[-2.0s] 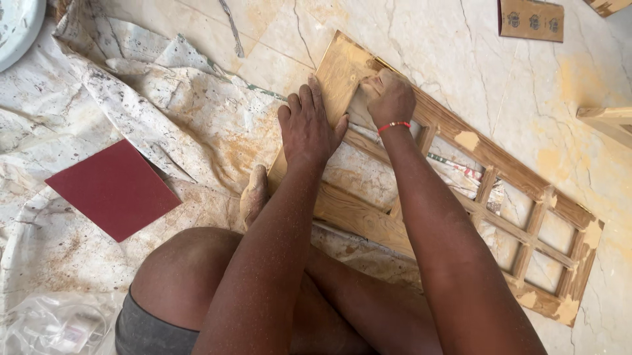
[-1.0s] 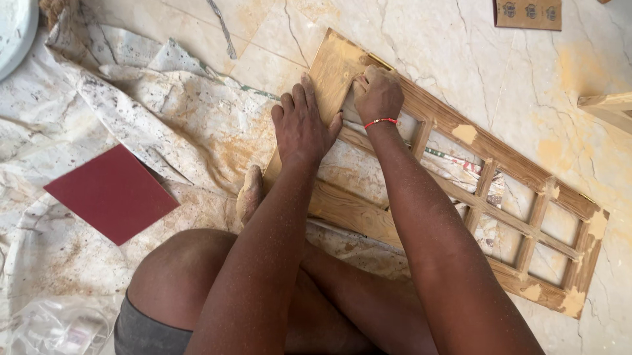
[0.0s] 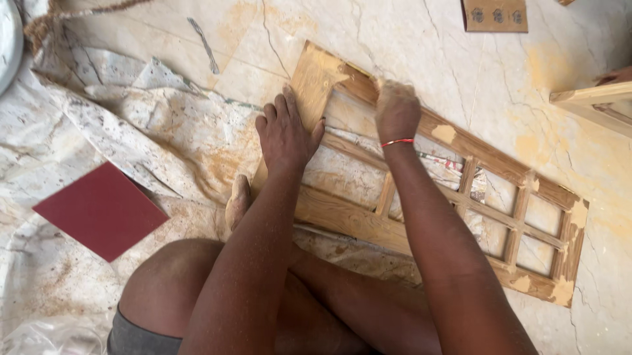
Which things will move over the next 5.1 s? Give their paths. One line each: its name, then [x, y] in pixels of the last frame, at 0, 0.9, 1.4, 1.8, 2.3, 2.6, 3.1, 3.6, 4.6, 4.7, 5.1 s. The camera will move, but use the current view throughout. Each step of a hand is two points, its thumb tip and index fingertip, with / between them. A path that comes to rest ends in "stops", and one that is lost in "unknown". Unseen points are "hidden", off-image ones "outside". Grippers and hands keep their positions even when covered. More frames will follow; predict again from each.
small folded piece of sandpaper: [381, 82] [313, 51] [301, 48] [295, 51] [315, 50] [323, 54] [370, 98] [359, 88] [345, 79] [353, 79] [348, 72]
left hand: [322, 125]/[283, 90] [324, 130]/[290, 100] [321, 133]/[296, 113] [320, 129]/[292, 103] [327, 126]/[287, 90] [328, 127]/[289, 91] [326, 122]/[283, 81] [325, 130]/[282, 85] [330, 134]/[284, 88] stops
right hand: [384, 95]/[382, 96] [291, 60]/[316, 35] [278, 72]/[308, 42] [276, 63]/[304, 37] [290, 73]/[321, 43] [295, 75]/[331, 45] [345, 91]/[369, 72] [334, 95]/[352, 77] [328, 89]/[340, 67] [337, 93]/[347, 69] [336, 80]/[345, 68]

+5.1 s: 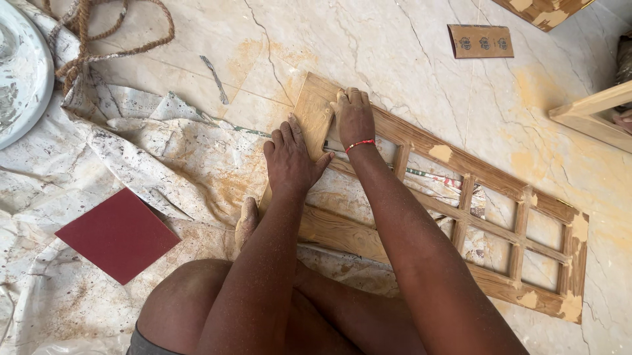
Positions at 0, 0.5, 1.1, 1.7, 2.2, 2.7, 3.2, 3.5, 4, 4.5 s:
small folded piece of sandpaper: [345, 97] [369, 102] [404, 124] [404, 124] [413, 137] [398, 134] [422, 144] [444, 154] [404, 132] [514, 187]
right hand: [334, 105]/[341, 94] [353, 131]/[361, 104] [398, 136]/[394, 119] [399, 139]/[402, 119] [387, 145]/[398, 153] [359, 146]/[385, 124] [386, 153]/[400, 165] [414, 163]/[418, 163] [370, 145]/[395, 128] [473, 164]/[479, 172]

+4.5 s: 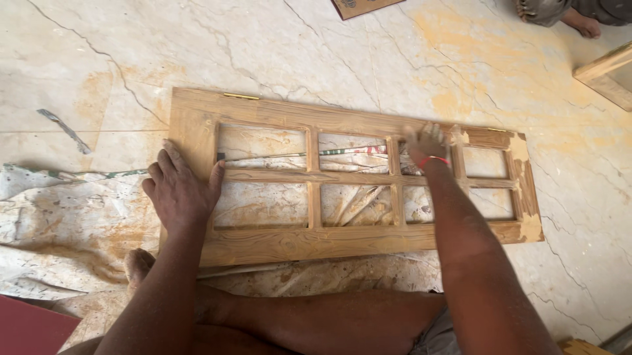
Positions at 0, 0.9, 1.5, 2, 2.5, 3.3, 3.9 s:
small folded piece of sandpaper: [433, 133] [376, 113] [442, 126] [421, 120] [393, 128] [341, 117] [354, 119]
left hand: [220, 161]/[161, 141] [222, 159]/[162, 140] [220, 160]/[164, 140] [220, 161]/[166, 142] [217, 164]/[165, 146] [218, 167]/[167, 148] [219, 170]/[168, 153]
right hand: [387, 123]/[399, 127] [359, 142]/[373, 115] [411, 124]/[407, 126] [418, 138]/[420, 112] [387, 137]/[389, 131] [342, 134]/[350, 122] [352, 133]/[359, 123]

